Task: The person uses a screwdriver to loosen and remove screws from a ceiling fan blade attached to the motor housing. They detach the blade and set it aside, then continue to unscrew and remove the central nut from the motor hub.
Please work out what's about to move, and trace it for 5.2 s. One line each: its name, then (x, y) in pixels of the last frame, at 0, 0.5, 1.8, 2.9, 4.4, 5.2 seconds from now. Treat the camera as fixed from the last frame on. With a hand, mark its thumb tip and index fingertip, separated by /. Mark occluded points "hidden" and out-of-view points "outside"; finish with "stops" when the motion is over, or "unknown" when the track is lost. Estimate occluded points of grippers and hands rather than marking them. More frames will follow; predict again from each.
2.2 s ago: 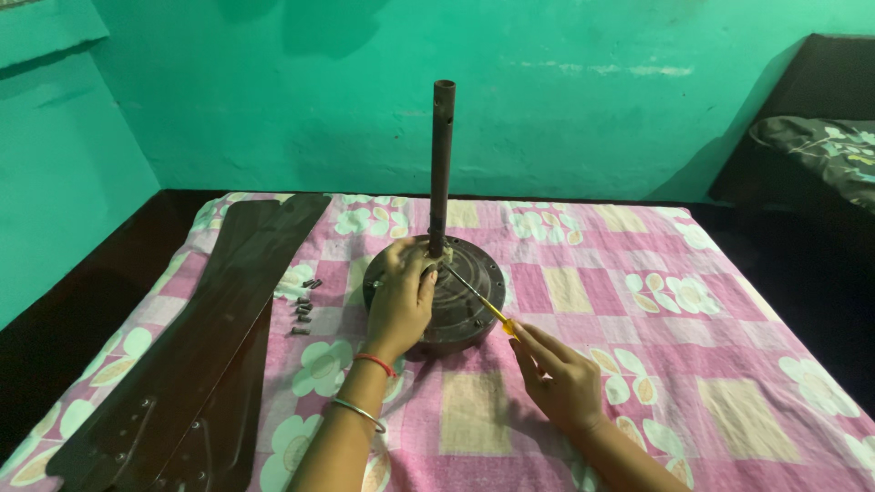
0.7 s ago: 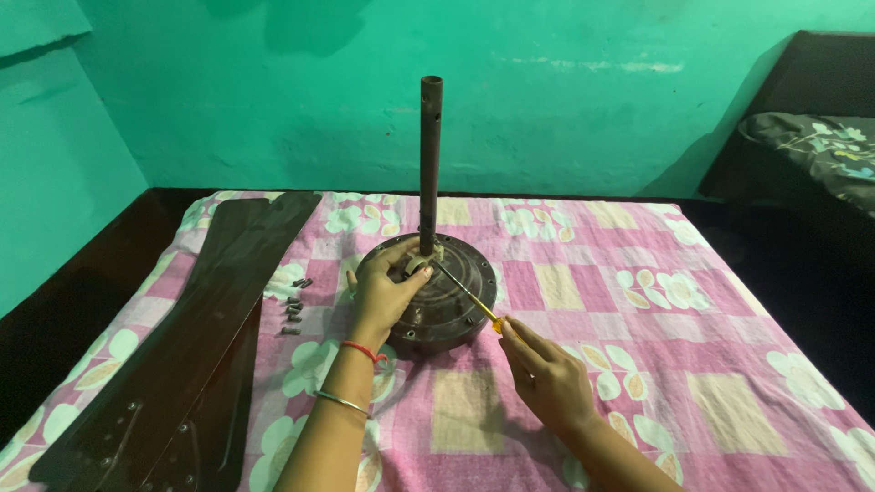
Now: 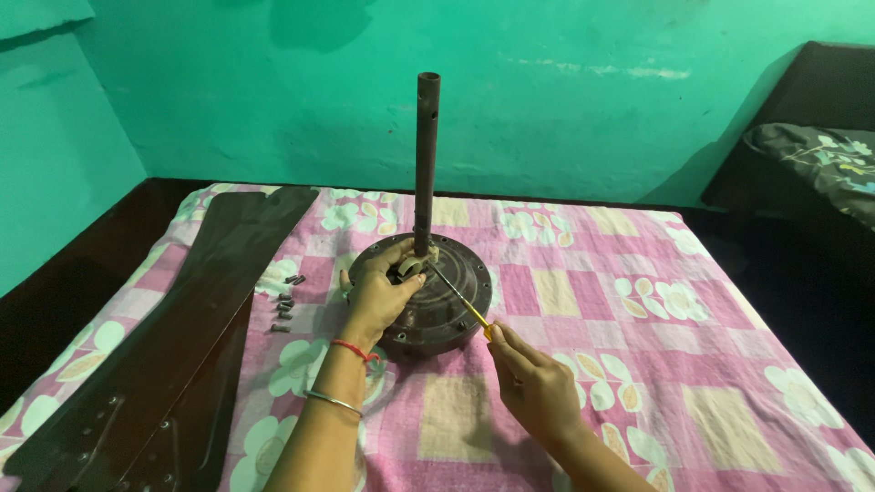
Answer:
right hand: (492, 351)/(491, 328) (506, 353)/(493, 325) (512, 343)/(509, 315) (512, 340)/(492, 345) (509, 349)/(492, 347) (508, 352)/(497, 340)

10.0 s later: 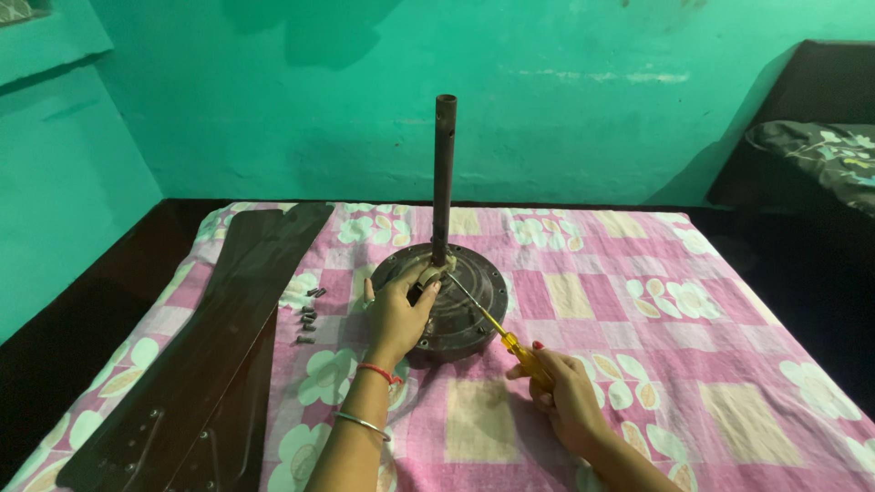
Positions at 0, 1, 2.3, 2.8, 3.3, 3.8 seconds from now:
right hand: (536, 352)/(516, 374) (526, 359)/(517, 349) stops

